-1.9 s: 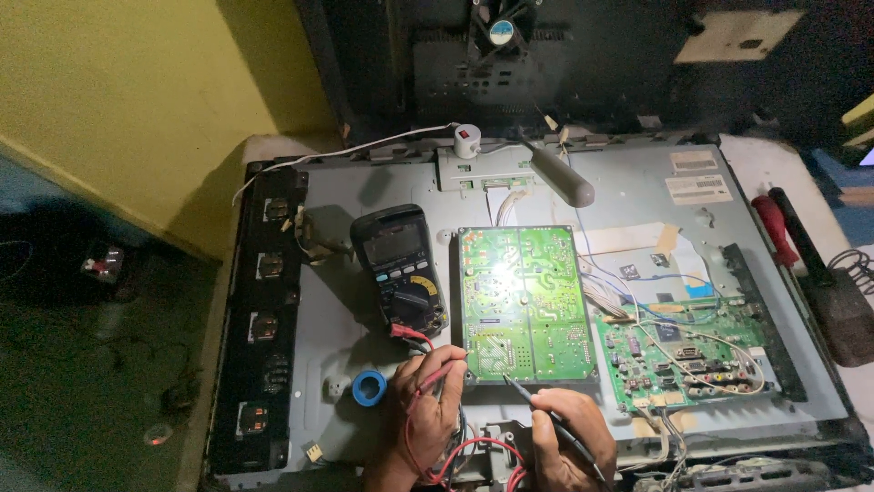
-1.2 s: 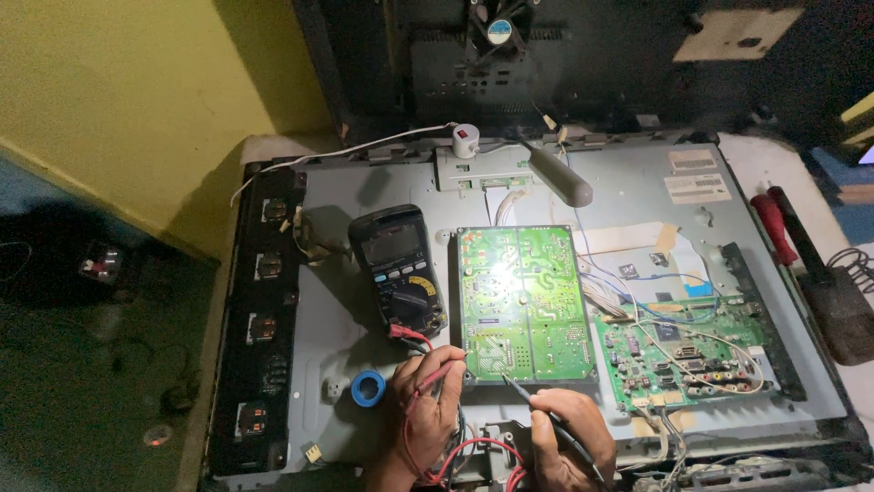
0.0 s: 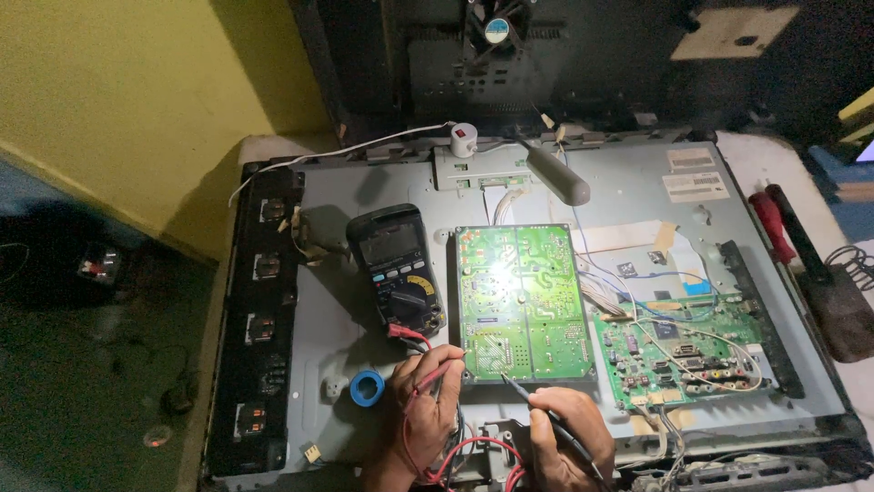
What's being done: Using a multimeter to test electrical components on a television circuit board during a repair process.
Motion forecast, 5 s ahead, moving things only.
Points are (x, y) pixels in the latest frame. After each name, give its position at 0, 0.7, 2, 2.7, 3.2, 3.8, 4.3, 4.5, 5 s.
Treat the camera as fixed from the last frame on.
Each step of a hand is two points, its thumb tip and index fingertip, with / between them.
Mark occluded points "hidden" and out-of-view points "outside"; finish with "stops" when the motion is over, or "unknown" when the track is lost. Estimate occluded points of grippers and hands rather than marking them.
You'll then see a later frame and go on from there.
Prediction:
black multimeter probe: (546, 411) (547, 412) (526, 397) (524, 396) (525, 398) (525, 395) (542, 391) (544, 389) (525, 380)
right hand: (540, 408)/(529, 402) (540, 409)/(530, 403) (512, 397)/(513, 370) (513, 397)/(512, 369) (512, 398)/(512, 370) (513, 398)/(512, 370) (532, 388)/(531, 365) (529, 384)/(530, 367) (508, 378)/(505, 360)

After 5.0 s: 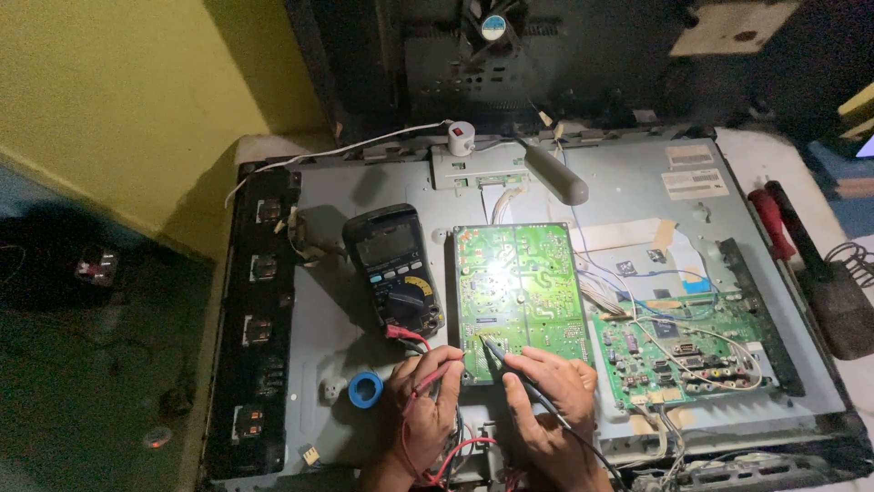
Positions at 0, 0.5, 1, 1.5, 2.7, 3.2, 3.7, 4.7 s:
black multimeter probe: (524, 381) (524, 381) (521, 379) (521, 379) (520, 380) (537, 383) (557, 377) (550, 374)
right hand: (507, 379)/(503, 361) (508, 379)/(503, 361) (505, 380)/(501, 360) (505, 380)/(500, 361) (505, 380)/(500, 361) (519, 382)/(519, 361) (543, 375)/(541, 358) (537, 372)/(535, 356)

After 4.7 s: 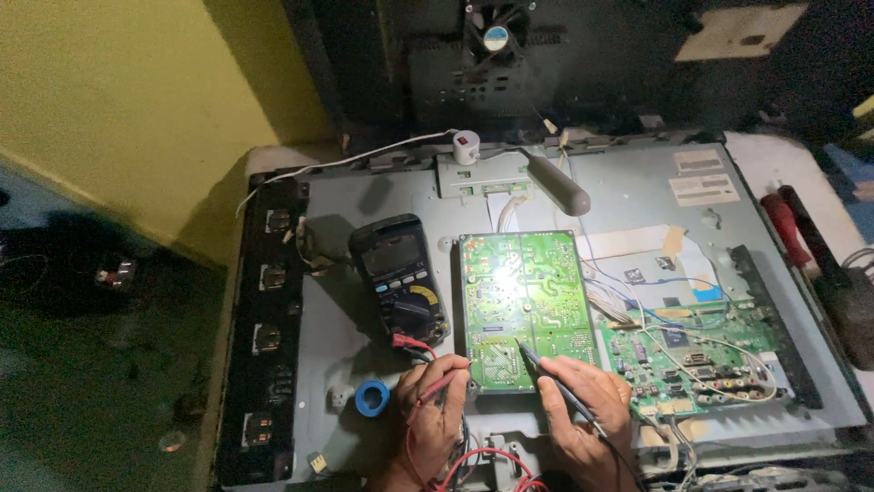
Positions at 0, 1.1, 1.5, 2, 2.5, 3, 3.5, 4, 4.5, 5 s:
black multimeter probe: (557, 384) (557, 383) (557, 383) (565, 383) (566, 382) (565, 383) (568, 385) stops
right hand: (544, 381)/(542, 365) (546, 383)/(543, 365) (546, 383)/(543, 367) (556, 381)/(553, 364) (556, 381)/(553, 364) (555, 382)/(554, 364) (560, 384)/(556, 367) stops

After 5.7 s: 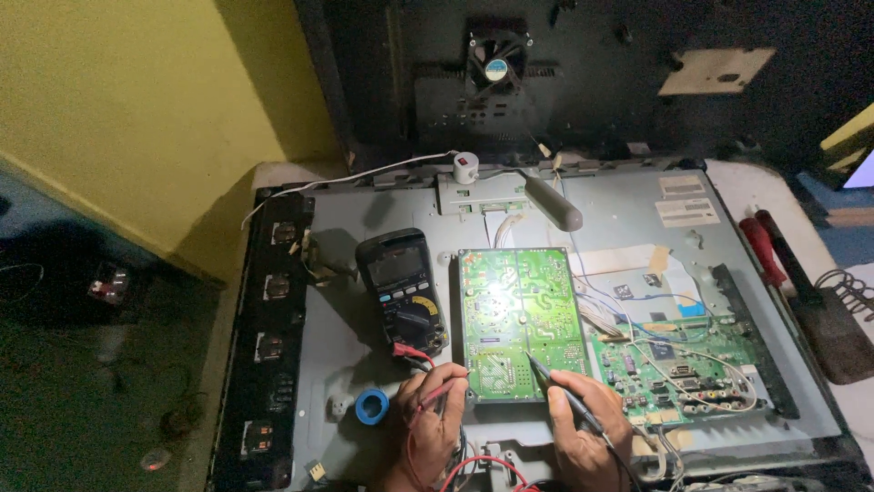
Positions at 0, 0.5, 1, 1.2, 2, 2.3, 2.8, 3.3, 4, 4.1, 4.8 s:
black multimeter probe: (567, 395) (442, 400) (566, 403) (590, 401) (576, 398) (576, 396) (575, 396) (576, 398) (586, 398) stops
red multimeter probe: (438, 391) (300, 437) (431, 400) (436, 396) stops
left hand: (460, 381)/(466, 375) (315, 424)/(319, 414) (450, 390)/(458, 383) (456, 387)/(462, 380) stops
right hand: (557, 392)/(553, 376) (425, 394)/(420, 383) (554, 401)/(548, 384) (578, 399)/(572, 380) (567, 399)/(565, 378) (564, 399)/(562, 377) (566, 398)/(563, 378) (567, 400)/(564, 379) (579, 399)/(574, 378) stops

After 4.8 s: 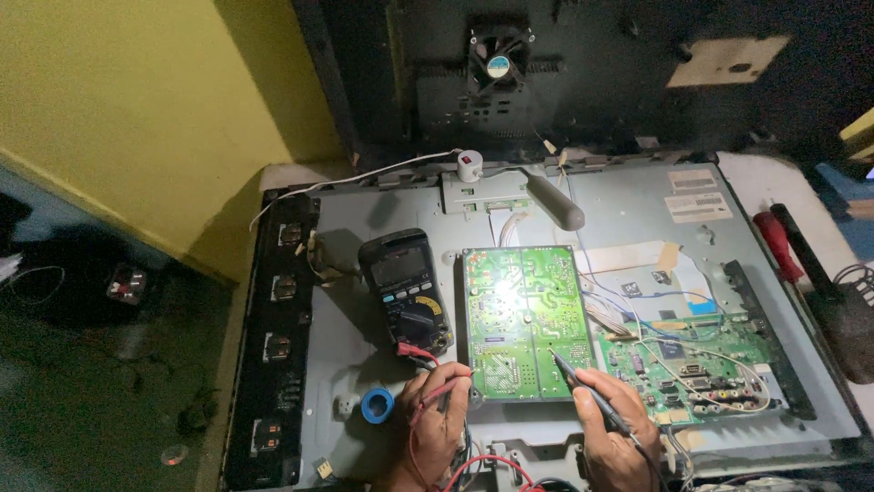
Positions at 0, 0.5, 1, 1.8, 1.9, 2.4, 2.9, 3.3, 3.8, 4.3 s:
black multimeter probe: (590, 392) (590, 393) (592, 394) (592, 394) (596, 398) (614, 411) stops
right hand: (583, 394)/(577, 376) (583, 395)/(577, 374) (582, 395)/(579, 374) (583, 396)/(578, 376) (590, 400)/(583, 380) (603, 401)/(599, 397) stops

